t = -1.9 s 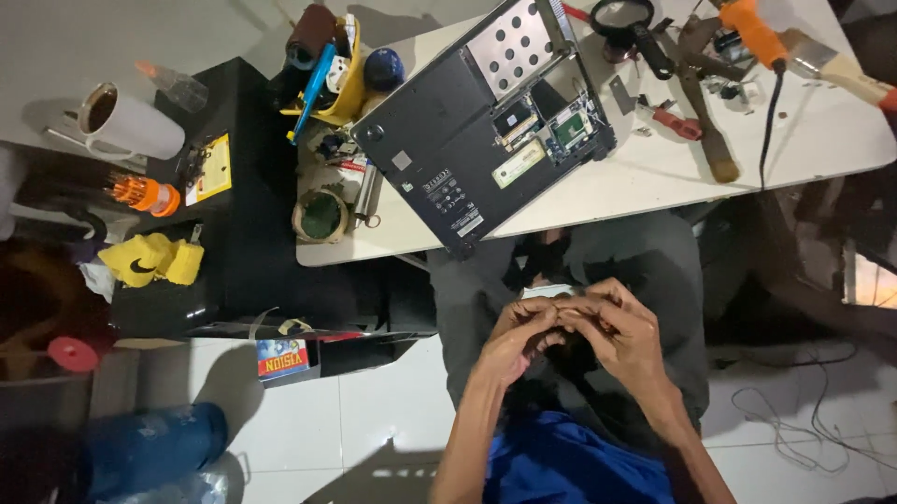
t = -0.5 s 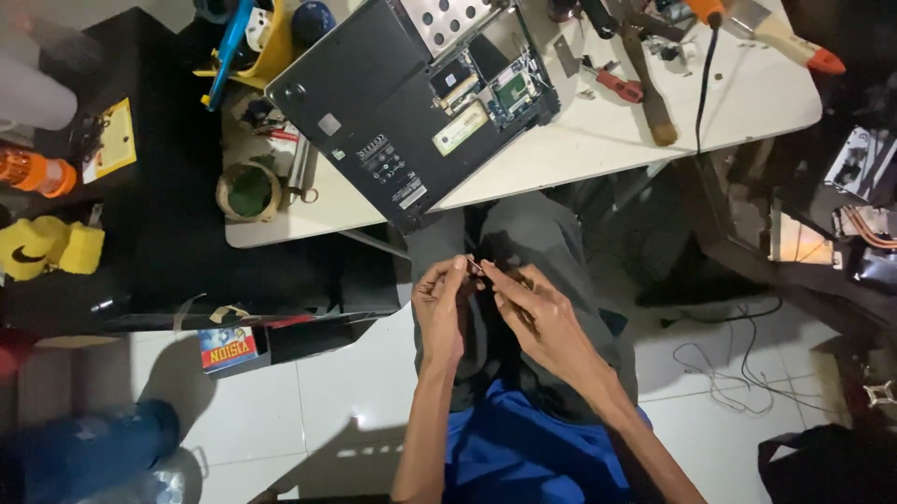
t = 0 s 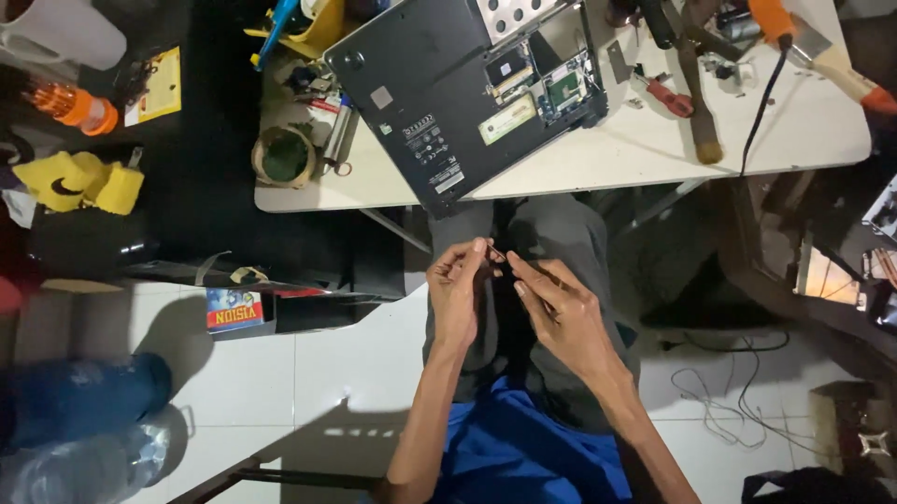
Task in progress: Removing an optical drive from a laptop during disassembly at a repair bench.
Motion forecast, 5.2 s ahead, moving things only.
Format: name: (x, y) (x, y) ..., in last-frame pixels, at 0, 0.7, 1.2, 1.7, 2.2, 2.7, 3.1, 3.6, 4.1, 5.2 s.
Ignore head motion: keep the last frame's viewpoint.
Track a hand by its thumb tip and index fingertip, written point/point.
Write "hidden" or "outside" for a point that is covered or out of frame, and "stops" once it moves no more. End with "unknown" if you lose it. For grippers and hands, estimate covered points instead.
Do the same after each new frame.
black laptop with open underside: (465, 84) (465, 84) (465, 84) (469, 90) (477, 88) (478, 84) (482, 82) stops
small dark-handled screwdriver: (506, 260) (482, 237) (452, 202) (408, 149) (398, 147) (394, 148) (393, 151) (385, 153) (382, 154) (398, 164)
left hand: (485, 237)/(493, 244) (461, 220)/(465, 228) (424, 179)/(437, 191) (382, 151)/(353, 134) (385, 144)/(363, 127) (386, 139)/(367, 122) (389, 140)/(370, 124) (390, 139)/(373, 128) (389, 138)/(371, 128) (401, 151)/(384, 142)
right hand: (522, 287)/(510, 258) (493, 256)/(485, 229) (459, 217)/(452, 198) (421, 160)/(409, 151) (400, 152)/(395, 143) (400, 155)/(396, 148) (402, 151)/(397, 149) (393, 164)/(388, 155) (386, 163)/(383, 158) (399, 169)/(415, 155)

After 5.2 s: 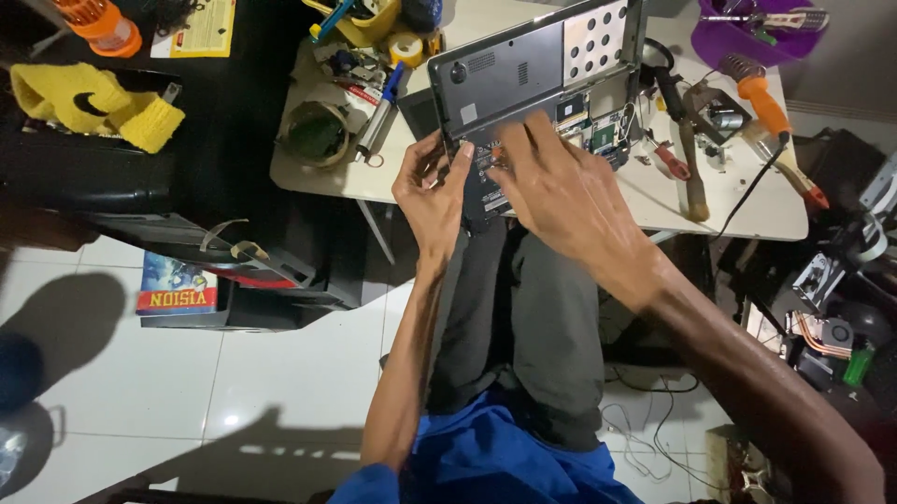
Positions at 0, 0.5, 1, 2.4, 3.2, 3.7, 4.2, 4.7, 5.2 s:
left hand: (462, 151)/(445, 140) (464, 150)/(445, 138) (466, 148)/(445, 141) (463, 150)/(446, 143) (464, 151)/(446, 141) (466, 152)/(445, 142) (446, 151)/(444, 143) (445, 143)/(445, 139) (461, 157)/(449, 143)

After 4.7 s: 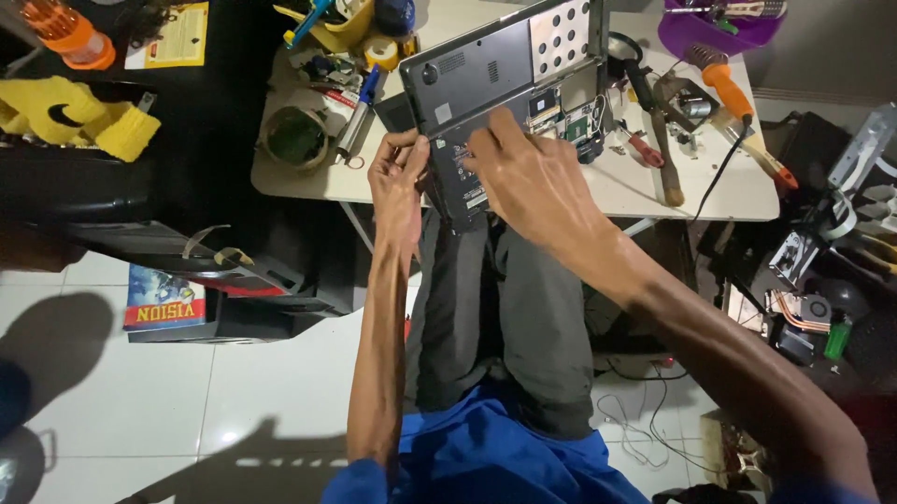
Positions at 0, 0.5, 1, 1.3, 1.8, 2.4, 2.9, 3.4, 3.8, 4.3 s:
black laptop with open underside: (509, 109) (512, 111) (517, 113) (514, 115) (514, 116) (512, 117) (522, 112) (522, 112) (528, 100) (547, 97)
small dark-handled screwdriver: hidden hidden (479, 161) (474, 165) (467, 161) (550, 228) (557, 271) (551, 278) (608, 268) (792, 187)
left hand: (422, 141)/(422, 137) (439, 153)/(427, 141) (451, 161)/(431, 146) (457, 161)/(430, 131) (449, 163)/(421, 132) (442, 144)/(422, 129) (436, 149)/(424, 130) (431, 149)/(423, 129) (435, 141)/(424, 129) (459, 127)/(441, 109)
right hand: (472, 156)/(485, 153) (469, 160)/(481, 156) (478, 167)/(486, 166) (475, 176)/(482, 162) (474, 168)/(482, 174) (534, 228)/(538, 215) (544, 268)/(549, 256) (541, 276)/(548, 270) (601, 270)/(594, 262) (780, 186)/(769, 196)

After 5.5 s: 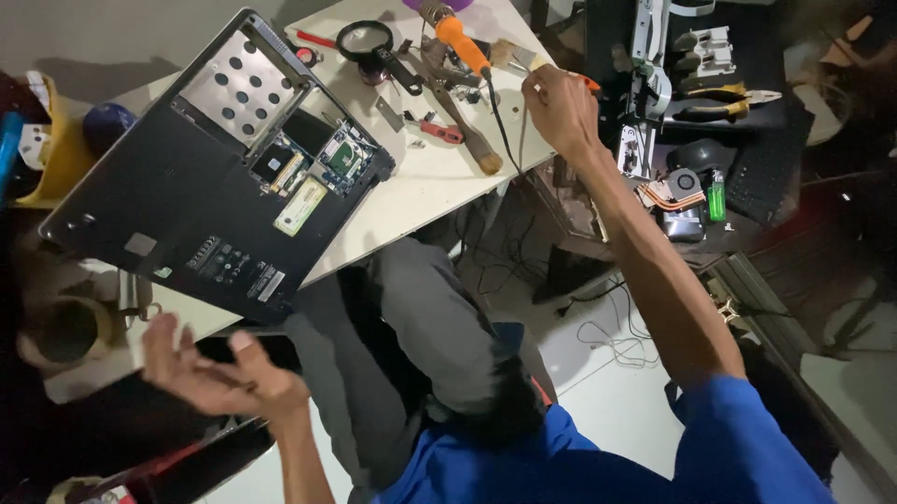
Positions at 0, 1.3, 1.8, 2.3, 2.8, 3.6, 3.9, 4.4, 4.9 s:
small dark-handled screwdriver: (537, 87) (543, 111) (436, 276) (431, 270) (400, 263) (398, 270) (401, 278) (397, 277) (404, 272)
left hand: (237, 333)/(170, 322) (418, 286)/(428, 282) (428, 273)/(436, 280) (415, 274)/(417, 278) (356, 256)/(365, 255) (360, 265)/(363, 266) (368, 271)/(371, 274) (368, 269)/(373, 277) (378, 262)/(384, 272)
right hand: (536, 86)/(532, 91) (526, 109)/(525, 119) (434, 277)/(437, 274) (429, 277)/(436, 272) (412, 273)/(392, 252) (411, 280)/(393, 267) (414, 288)/(403, 278) (407, 284)/(395, 276) (414, 276)/(401, 270)

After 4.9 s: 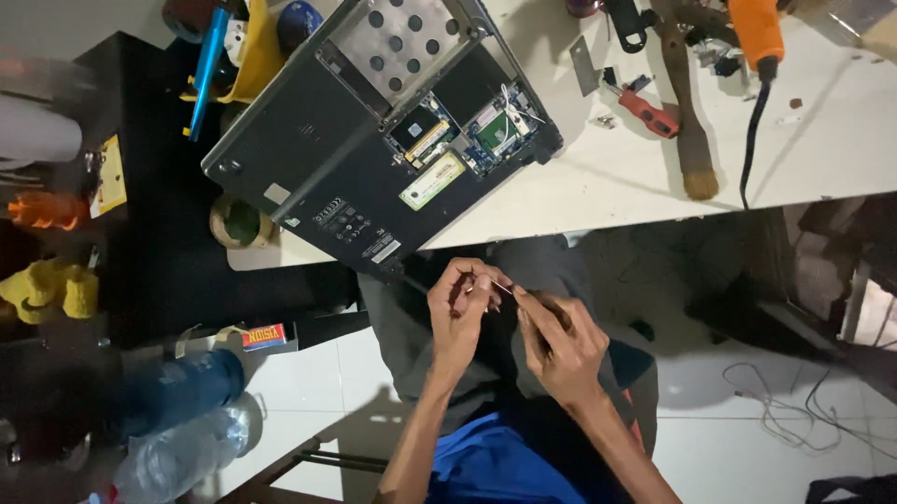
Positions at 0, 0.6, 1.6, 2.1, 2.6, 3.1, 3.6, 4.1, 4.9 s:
small dark-handled screwdriver: (516, 294) (513, 299) (513, 347) (583, 193) (594, 174) (616, 160) (388, 270) (271, 280) (270, 277)
thin metal pick: hidden hidden (501, 345) (550, 187) (577, 153) (573, 170) (568, 188) stops
left hand: (491, 272)/(495, 282) (488, 278)/(494, 284) (503, 321)/(507, 320) (279, 254)/(272, 244) (265, 213)/(257, 225) (275, 215)/(250, 212) (288, 221)/(260, 215) (273, 238)/(243, 232) (287, 223)/(270, 208)
right hand: (527, 302)/(512, 292) (523, 305)/(512, 297) (506, 329)/(504, 326) (577, 194)/(578, 190) (584, 172)/(587, 168) (602, 178)/(597, 168) (388, 276)/(370, 247) (278, 288)/(261, 272) (270, 288)/(269, 265)

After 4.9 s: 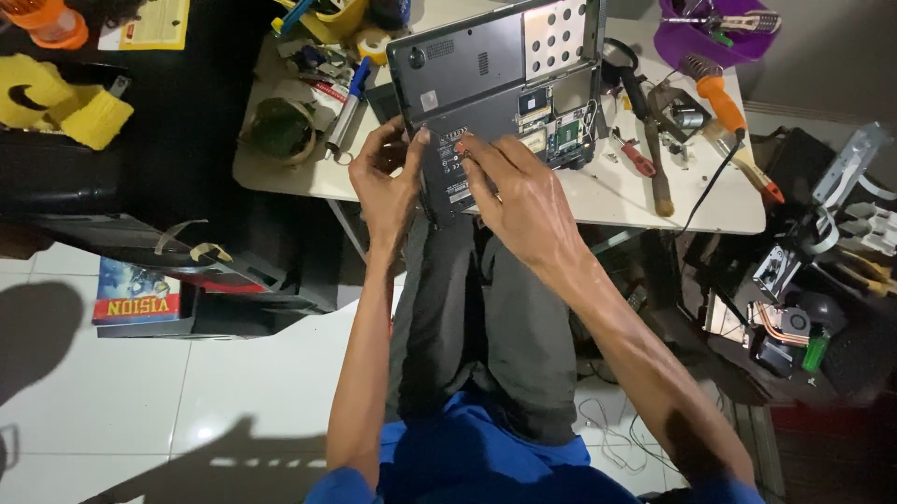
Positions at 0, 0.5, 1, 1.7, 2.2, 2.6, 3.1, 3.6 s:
small dark-handled screwdriver: (464, 154) (462, 150) (447, 145) hidden hidden hidden hidden hidden
left hand: (425, 134)/(406, 118) (424, 131)/(407, 118) (425, 136)/(411, 122) (423, 140)/(416, 132) (415, 143)/(411, 136) (418, 144)/(406, 132) stops
right hand: (466, 162)/(460, 146) (462, 157)/(460, 144) (453, 147)/(463, 164) (450, 156)/(448, 171) (460, 169)/(457, 174) (451, 163)/(466, 161) (471, 152)/(468, 162) (479, 148)/(468, 163)

